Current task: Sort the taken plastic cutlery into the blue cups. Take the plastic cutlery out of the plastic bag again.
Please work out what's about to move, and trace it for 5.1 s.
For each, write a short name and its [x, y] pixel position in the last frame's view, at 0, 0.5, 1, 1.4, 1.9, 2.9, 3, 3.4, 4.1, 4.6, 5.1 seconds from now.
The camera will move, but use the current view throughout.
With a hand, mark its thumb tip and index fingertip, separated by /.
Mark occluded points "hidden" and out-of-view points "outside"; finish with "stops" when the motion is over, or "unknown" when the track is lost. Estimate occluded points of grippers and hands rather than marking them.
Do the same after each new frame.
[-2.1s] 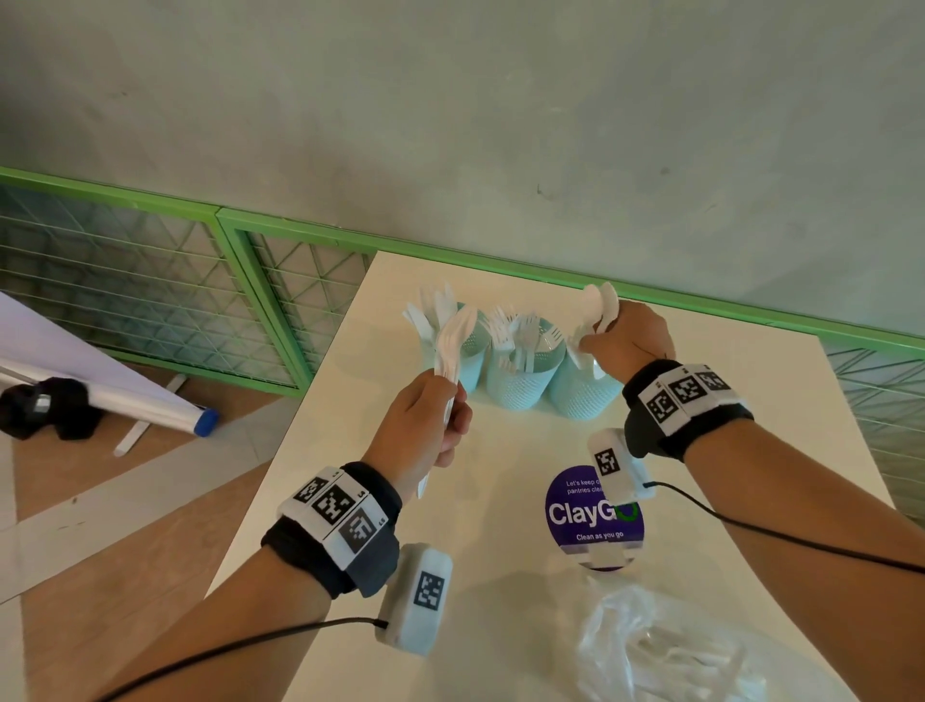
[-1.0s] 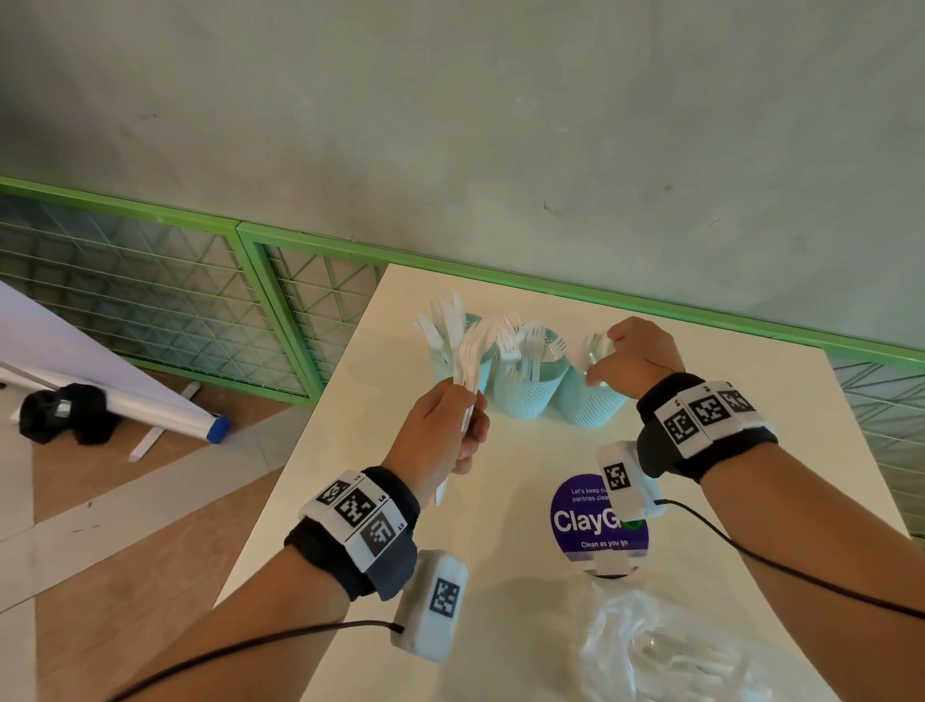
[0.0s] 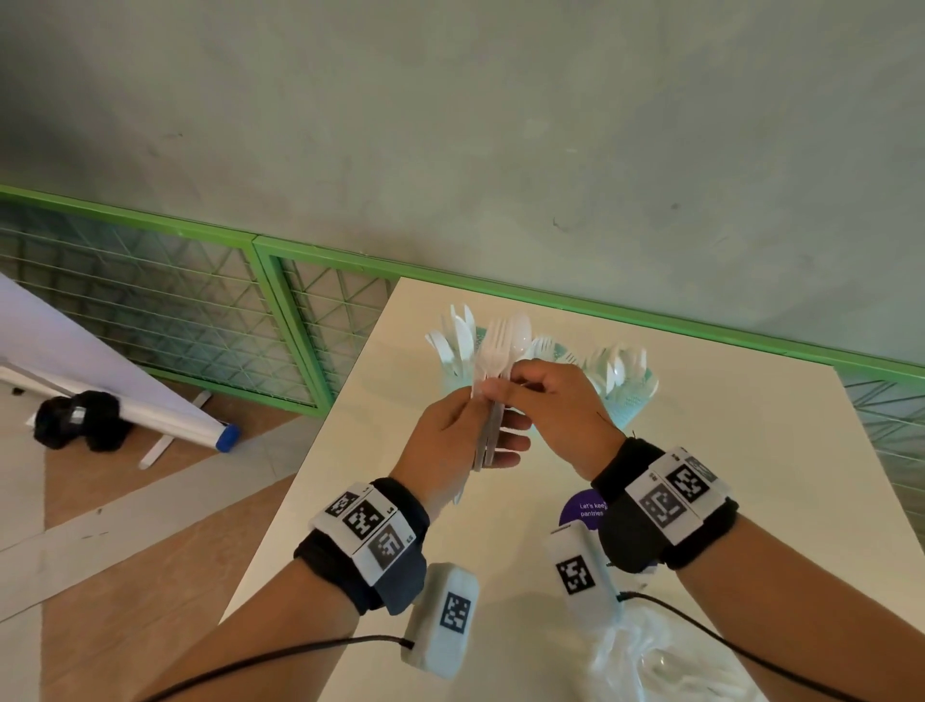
clear plastic bag: [665, 659] [665, 659] [665, 659] [665, 659] [665, 659] [665, 659] [665, 659] [665, 659] [665, 659] [665, 659] [646, 693]
small bunch of white plastic cutlery: [494, 384] [497, 389] [539, 355] [557, 356] [561, 370] hidden hidden hidden hidden hidden hidden
white plastic knife: hidden [472, 372] [449, 309] [470, 333] hidden hidden hidden hidden hidden hidden hidden
white plastic fork: hidden hidden hidden hidden hidden [554, 331] [559, 335] [554, 362] hidden hidden hidden
left hand: [483, 392]/[519, 403] [476, 368]/[509, 387] [467, 305]/[471, 302] [480, 350]/[465, 359] [569, 372]/[566, 364] [559, 336]/[549, 346] [560, 342]/[547, 350] [567, 376]/[547, 360] outside/[659, 644] [589, 696]/[647, 637] outside/[659, 630]
right hand: [485, 382]/[496, 405] [493, 385]/[500, 400] [526, 361]/[531, 377] [548, 360]/[548, 372] [561, 377]/[555, 388] [624, 378]/[634, 385] [623, 381]/[630, 383] [640, 391]/[653, 367] outside/[797, 695] outside outside

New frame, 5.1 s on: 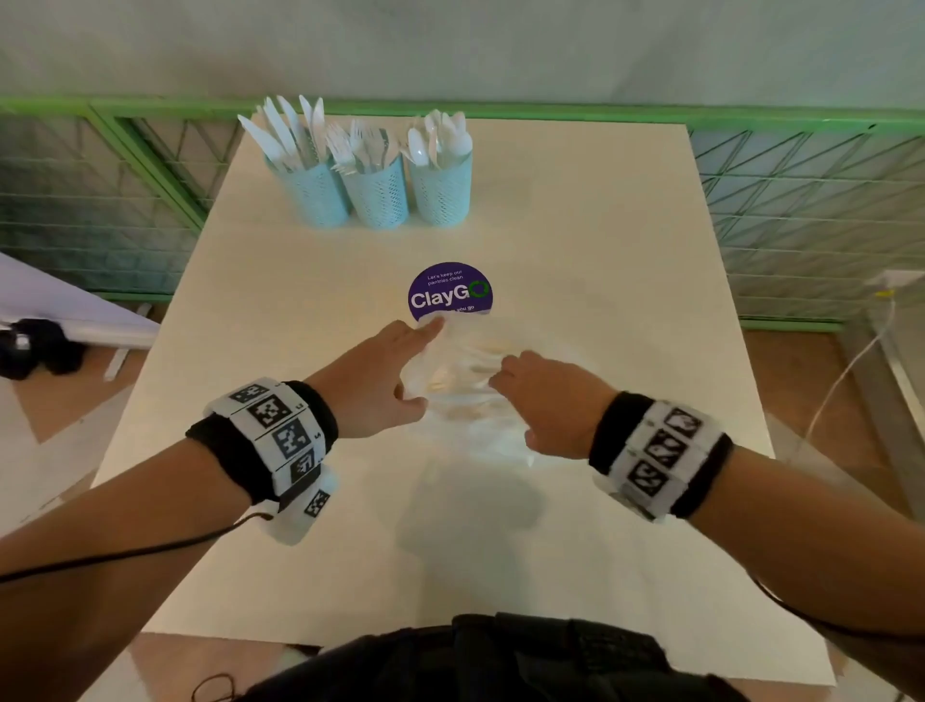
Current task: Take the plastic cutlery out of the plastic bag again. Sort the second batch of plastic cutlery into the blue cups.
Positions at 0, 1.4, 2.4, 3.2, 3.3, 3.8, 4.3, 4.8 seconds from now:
clear plastic bag: [470, 388] [467, 347] [439, 335] stops
large bunch of white plastic cutlery: hidden hidden [315, 145] [266, 180] [268, 179] [286, 173] [320, 174] [328, 175]
white plastic spoon: hidden hidden hidden [306, 207] [317, 212] [438, 88] [448, 91] [438, 133]
left hand: [429, 401]/[441, 317] [389, 356]/[408, 329] [367, 123]/[395, 175] [285, 142]/[329, 188] [291, 152]/[323, 181] [319, 165]/[315, 167] [349, 180]/[339, 180] [365, 177]/[355, 183]
right hand: [523, 425]/[497, 390] [515, 333]/[523, 326] [322, 220]/[318, 228] [261, 170]/[248, 233] [274, 172]/[255, 230] [435, 83]/[438, 89] [443, 90]/[434, 95] [433, 140]/[440, 131]

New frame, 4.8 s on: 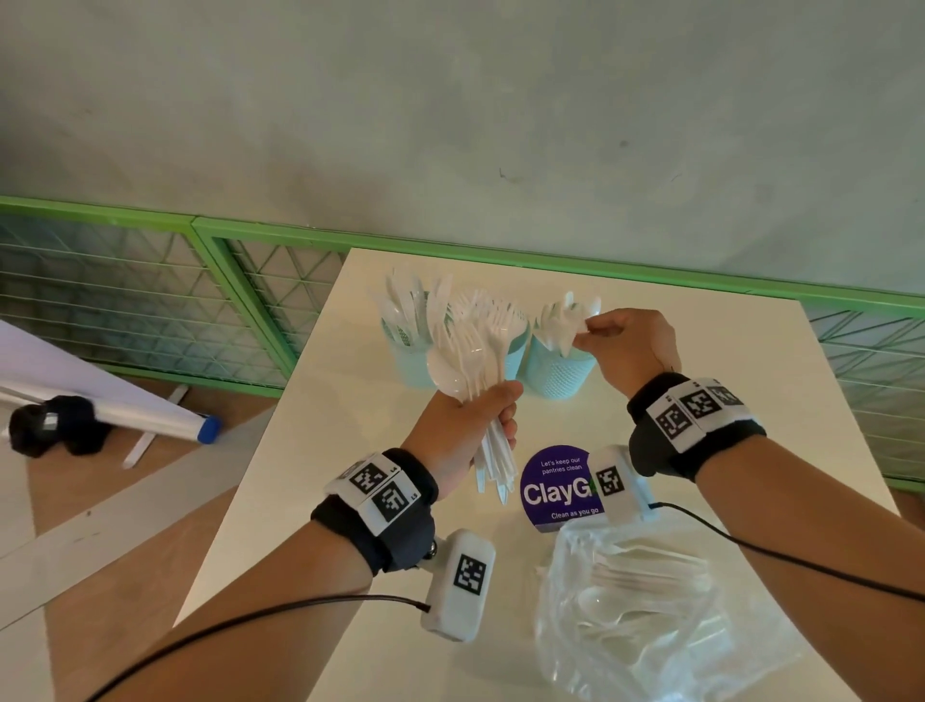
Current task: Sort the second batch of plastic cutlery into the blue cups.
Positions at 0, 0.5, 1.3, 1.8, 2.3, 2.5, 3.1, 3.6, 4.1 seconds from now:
large bunch of white plastic cutlery: [477, 384] [468, 383] [433, 408] [423, 408] [421, 408] [425, 409] [402, 407] [363, 407] [363, 398]
white plastic forks: hidden hidden hidden [474, 336] [495, 376] [485, 375] [515, 319] [496, 264] [476, 314]
left hand: [519, 390]/[507, 396] [510, 397]/[520, 402] [473, 418]/[478, 432] [482, 409]/[472, 419] [448, 371]/[464, 413] [450, 378]/[474, 427] [439, 407]/[449, 407] [401, 399]/[409, 409] [398, 393]/[405, 404]
right hand: [576, 334]/[582, 322] [447, 407]/[473, 400] [433, 396]/[436, 403] [475, 348]/[453, 350] [473, 357]/[474, 377] [452, 361]/[460, 384] [509, 303]/[494, 314] [497, 260]/[475, 258] [473, 312]/[483, 316]

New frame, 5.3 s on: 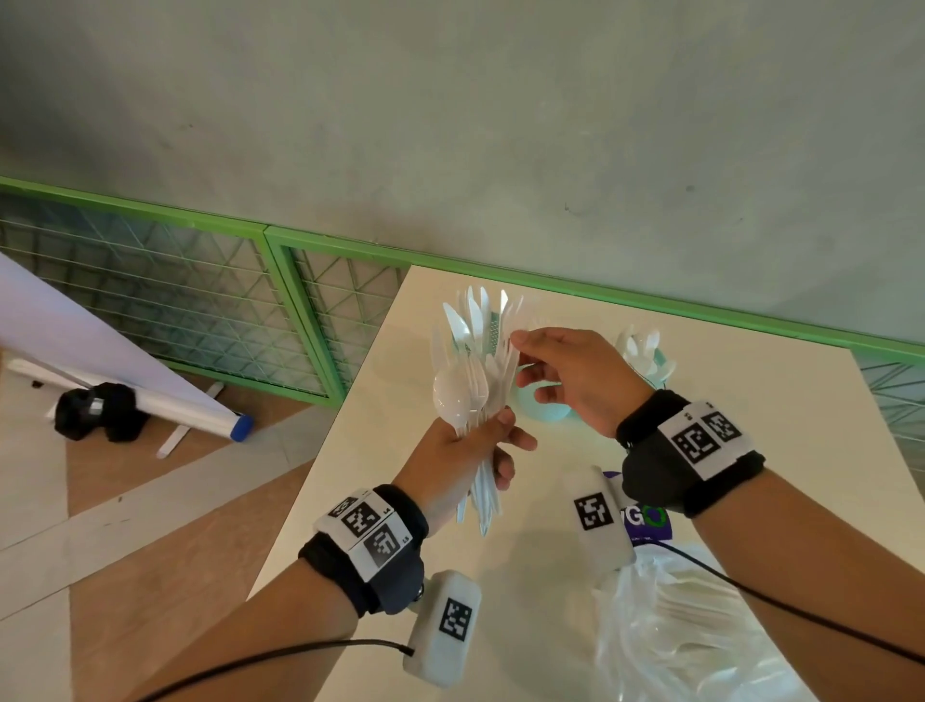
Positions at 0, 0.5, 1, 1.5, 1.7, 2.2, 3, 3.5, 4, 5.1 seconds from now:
large bunch of white plastic cutlery: [471, 412] [471, 407] [464, 393] [480, 386] [485, 386] [439, 390] [450, 394] [477, 406] [477, 406] [457, 398]
white plastic forks: hidden [531, 339] [565, 328] [532, 340] [544, 330] [576, 305] hidden hidden hidden hidden
white plastic spoons: hidden hidden hidden hidden hidden hidden hidden [507, 378] [529, 392] [504, 383]
left hand: [508, 409]/[517, 403] [505, 399]/[517, 398] [492, 386]/[498, 384] [504, 376]/[515, 384] [512, 382]/[519, 389] [471, 373]/[482, 379] [493, 383]/[474, 410] [516, 413]/[521, 383] [497, 408]/[524, 403] [490, 405]/[500, 405]
right hand: [514, 334]/[506, 349] [535, 332]/[525, 344] [580, 318]/[559, 323] [505, 333]/[500, 344] [525, 325]/[511, 338] [567, 289]/[567, 300] [488, 367]/[493, 361] [484, 386]/[503, 409] [514, 376]/[509, 398] [495, 383]/[493, 403]

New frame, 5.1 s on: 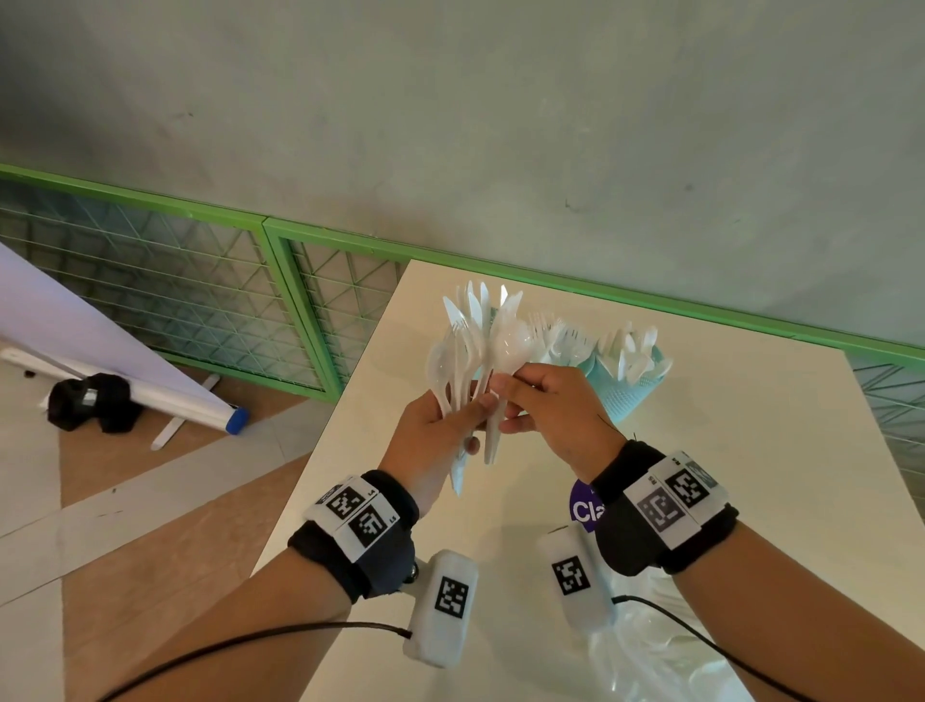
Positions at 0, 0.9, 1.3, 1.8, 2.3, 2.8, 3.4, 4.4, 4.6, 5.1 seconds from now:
large bunch of white plastic cutlery: [457, 391] [534, 365] [534, 359] [497, 374] [479, 373] [504, 392] [473, 396] [435, 379] [476, 383] [522, 395]
white plastic spoons: [503, 376] [654, 348] hidden hidden hidden hidden hidden hidden hidden hidden
white plastic fork: hidden [574, 346] [573, 358] [592, 311] hidden hidden hidden hidden hidden hidden
left hand: [489, 398]/[500, 398] [553, 375]/[561, 378] [558, 372]/[563, 376] [522, 385]/[525, 388] [506, 388]/[508, 391] [533, 398]/[550, 410] [487, 392]/[516, 399] [456, 363]/[470, 379] [494, 378]/[518, 403] [541, 386]/[573, 402]
right hand: [494, 376]/[492, 397] [643, 354]/[651, 348] [613, 336]/[631, 318] [586, 311]/[586, 328] [557, 338]/[580, 325] [510, 380]/[523, 390] [506, 370]/[518, 394] [438, 350]/[442, 366] [478, 362]/[486, 391] [543, 370]/[536, 390]

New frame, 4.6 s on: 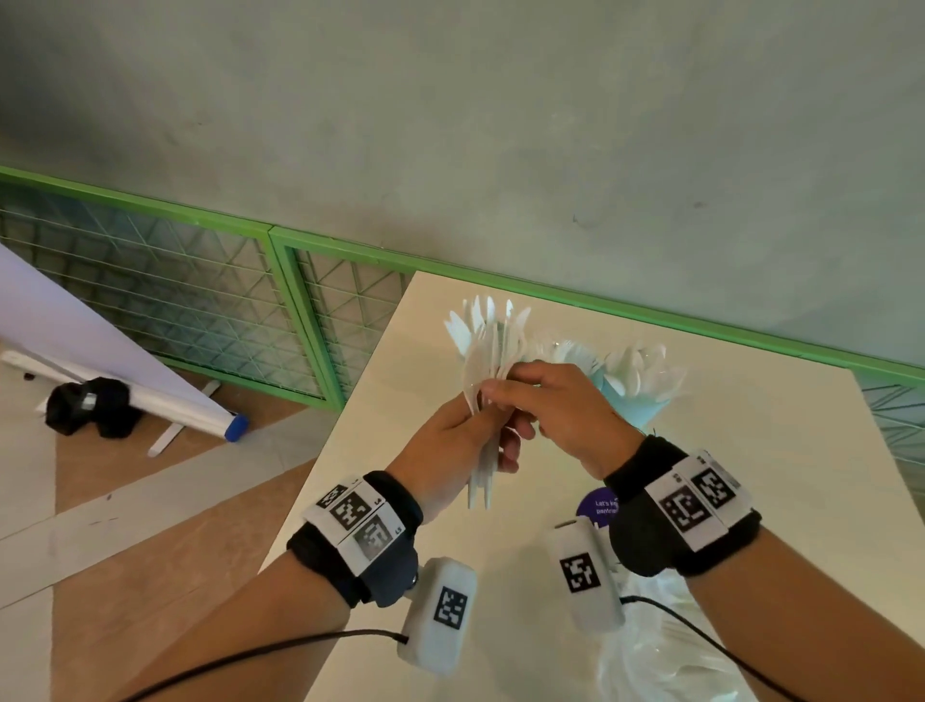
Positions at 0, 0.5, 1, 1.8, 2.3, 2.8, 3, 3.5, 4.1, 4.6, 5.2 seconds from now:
large bunch of white plastic cutlery: [484, 402] [531, 416] [504, 415] [501, 413] [513, 417] [507, 425] [479, 420] [429, 407] [524, 423] hidden hidden
white plastic forks: hidden [564, 388] [629, 320] [570, 363] hidden hidden hidden hidden hidden hidden hidden
white plastic knife: hidden hidden hidden hidden hidden [541, 408] [549, 365] [492, 335] hidden hidden hidden
white plastic fork: hidden hidden hidden hidden hidden hidden hidden hidden hidden [619, 357] [571, 365]
white plastic spoon: hidden hidden hidden hidden hidden hidden hidden hidden hidden [506, 428] [497, 401]
left hand: [503, 398]/[528, 424] [551, 407]/[584, 424] [522, 409]/[549, 417] [515, 442]/[530, 425] [520, 431]/[551, 420] [524, 419]/[568, 426] [498, 411]/[525, 401] [439, 398]/[475, 396] [549, 437]/[560, 469] [528, 434]/[535, 442] [514, 402]/[513, 407]
right hand: [487, 381]/[494, 410] [553, 391]/[546, 411] [615, 314]/[614, 331] [566, 394]/[587, 376] [525, 409]/[529, 411] [539, 396]/[546, 406] [546, 365]/[555, 378] [486, 345]/[494, 350] [536, 413]/[532, 420] [611, 367]/[623, 378] [579, 351]/[575, 361]

